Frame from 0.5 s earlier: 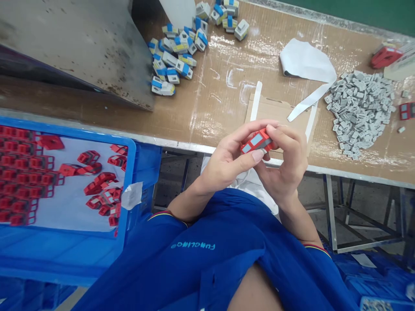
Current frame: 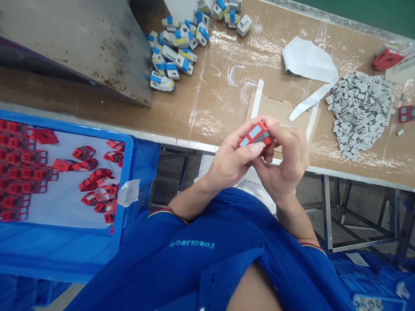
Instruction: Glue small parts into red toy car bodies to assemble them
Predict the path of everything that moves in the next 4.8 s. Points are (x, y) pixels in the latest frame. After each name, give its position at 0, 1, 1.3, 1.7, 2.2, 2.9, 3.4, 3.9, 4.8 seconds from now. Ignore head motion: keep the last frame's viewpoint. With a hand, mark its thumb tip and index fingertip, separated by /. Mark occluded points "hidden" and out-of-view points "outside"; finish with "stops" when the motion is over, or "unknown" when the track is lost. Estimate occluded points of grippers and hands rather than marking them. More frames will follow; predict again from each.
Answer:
red toy car body with gray windows: (257, 137) (255, 142) (258, 136) (256, 137) (249, 146) (245, 139) (249, 141) (247, 146) (239, 164)
left hand: (270, 144)/(274, 127) (275, 150)/(274, 133) (275, 145)/(278, 125) (270, 149)/(279, 130) (268, 154)/(265, 143) (253, 150)/(257, 148) (253, 149)/(261, 148) (253, 153)/(256, 155) (242, 169)/(244, 158)
right hand: (253, 144)/(262, 121) (264, 146)/(264, 126) (254, 145)/(266, 119) (256, 138)/(260, 108) (254, 154)/(246, 122) (246, 155)/(236, 117) (251, 152)/(239, 123) (248, 156)/(231, 129) (242, 169)/(219, 156)

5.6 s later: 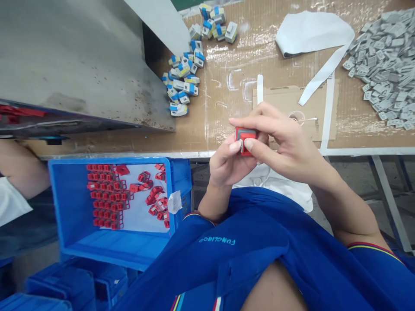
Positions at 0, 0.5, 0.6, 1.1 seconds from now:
red toy car body with gray windows: (246, 140) (257, 136) (257, 137) (246, 130)
left hand: (245, 140)/(253, 144) (247, 131)/(267, 144) (247, 133)/(265, 145) (249, 145)/(251, 121)
right hand: (245, 141)/(226, 130) (255, 140)/(234, 124) (255, 141)/(235, 125) (256, 139)/(253, 123)

